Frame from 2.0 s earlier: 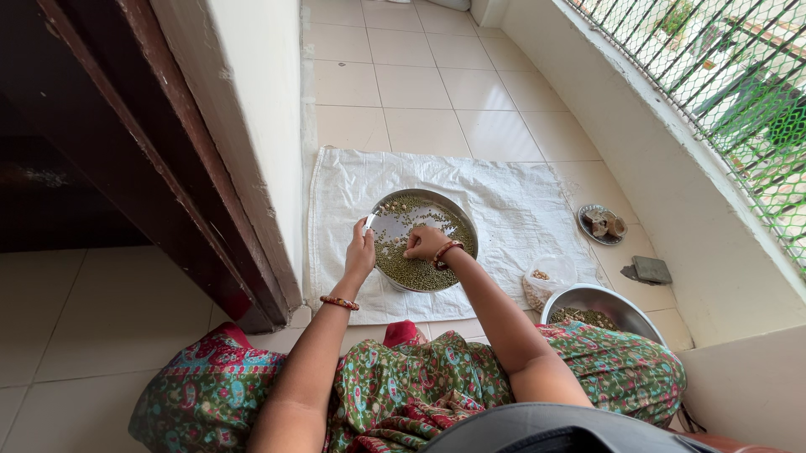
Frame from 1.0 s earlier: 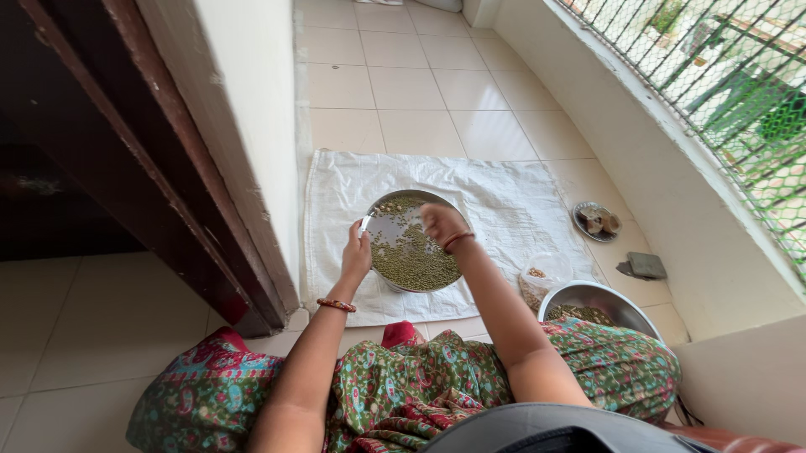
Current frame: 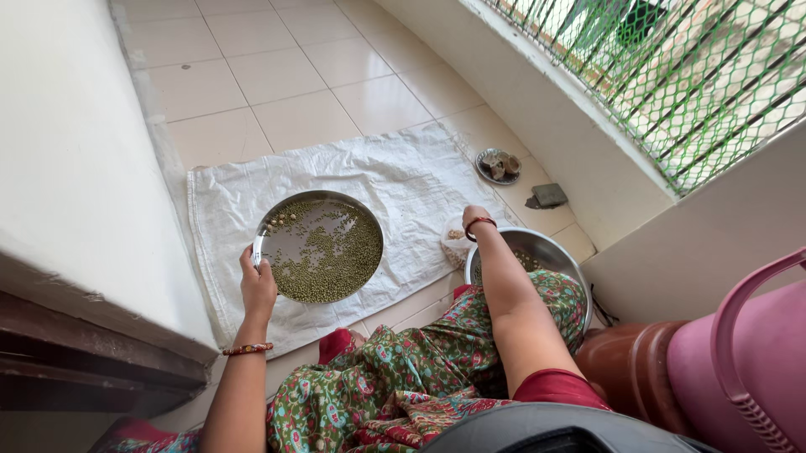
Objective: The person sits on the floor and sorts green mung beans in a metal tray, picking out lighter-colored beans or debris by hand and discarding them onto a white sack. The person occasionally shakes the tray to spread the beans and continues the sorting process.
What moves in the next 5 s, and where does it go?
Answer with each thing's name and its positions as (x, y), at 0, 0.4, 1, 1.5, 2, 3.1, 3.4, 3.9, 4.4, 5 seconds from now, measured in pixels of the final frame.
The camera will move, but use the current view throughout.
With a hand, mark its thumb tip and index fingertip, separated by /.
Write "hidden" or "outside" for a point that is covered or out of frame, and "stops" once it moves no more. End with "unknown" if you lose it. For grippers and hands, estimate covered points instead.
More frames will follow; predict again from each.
round metal tray of mung beans: (320, 245) (322, 248) (325, 247) (328, 248) (326, 249) (331, 248) stops
right hand: (464, 218)/(466, 219) (418, 313)/(429, 315) (401, 357)/(411, 357) (396, 349)/(405, 349) (455, 214)/(459, 219) (300, 222)/(291, 208) (285, 253)/(282, 248) (310, 225)/(313, 224) (298, 242)/(304, 244) (282, 265)/(285, 262)

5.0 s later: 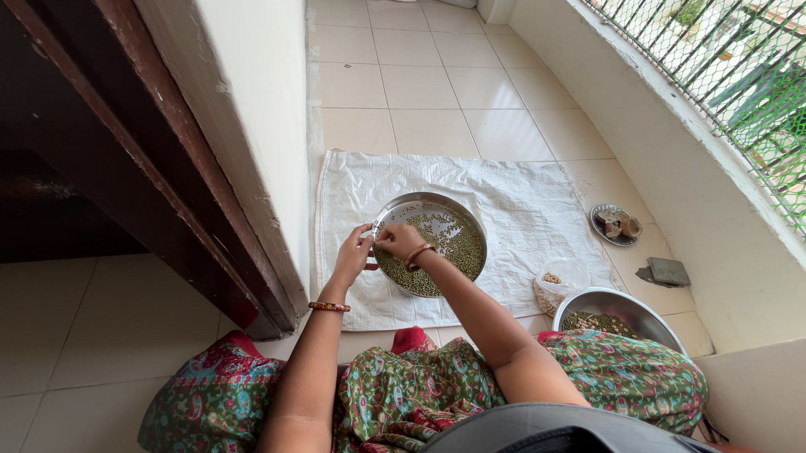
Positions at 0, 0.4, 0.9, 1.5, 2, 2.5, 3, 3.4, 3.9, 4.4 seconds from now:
round metal tray of mung beans: (429, 244) (427, 245) (428, 243) (420, 241) (412, 243) (419, 240) (425, 243) stops
right hand: (379, 243)/(382, 242) (416, 243)/(415, 237) (418, 259)/(417, 253) (502, 204)/(499, 202) (562, 262)/(557, 256) (455, 221)/(446, 209) (408, 288)/(401, 276) (446, 229)/(441, 230) (442, 215)/(431, 210) (422, 272)/(408, 274)

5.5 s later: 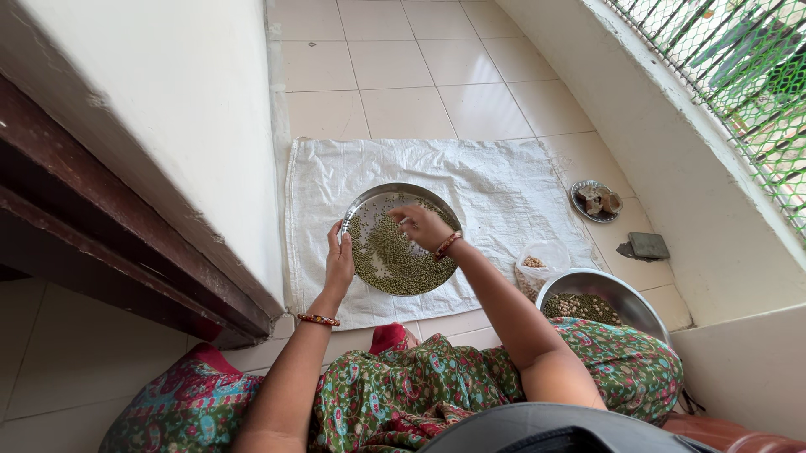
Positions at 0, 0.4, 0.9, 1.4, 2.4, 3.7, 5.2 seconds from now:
right hand: (401, 228)/(391, 217) (439, 221)/(430, 224) (400, 261)/(391, 266) (439, 212)/(432, 210) (418, 239)/(413, 232) (438, 216)/(426, 210) (425, 205)/(418, 203)

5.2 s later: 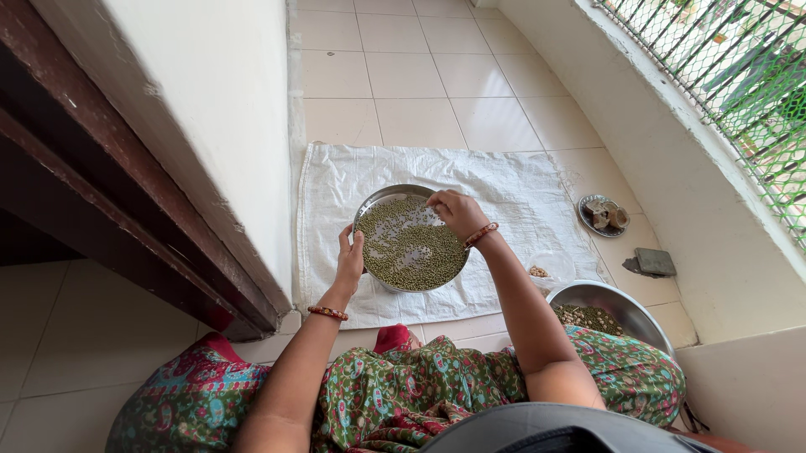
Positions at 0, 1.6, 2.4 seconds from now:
round metal tray of mung beans: (412, 238) (413, 235) (368, 354)
left hand: (358, 233)/(354, 225) (341, 267)/(334, 245) outside
right hand: (437, 206)/(431, 204) (455, 214)/(466, 201) (245, 218)/(221, 197)

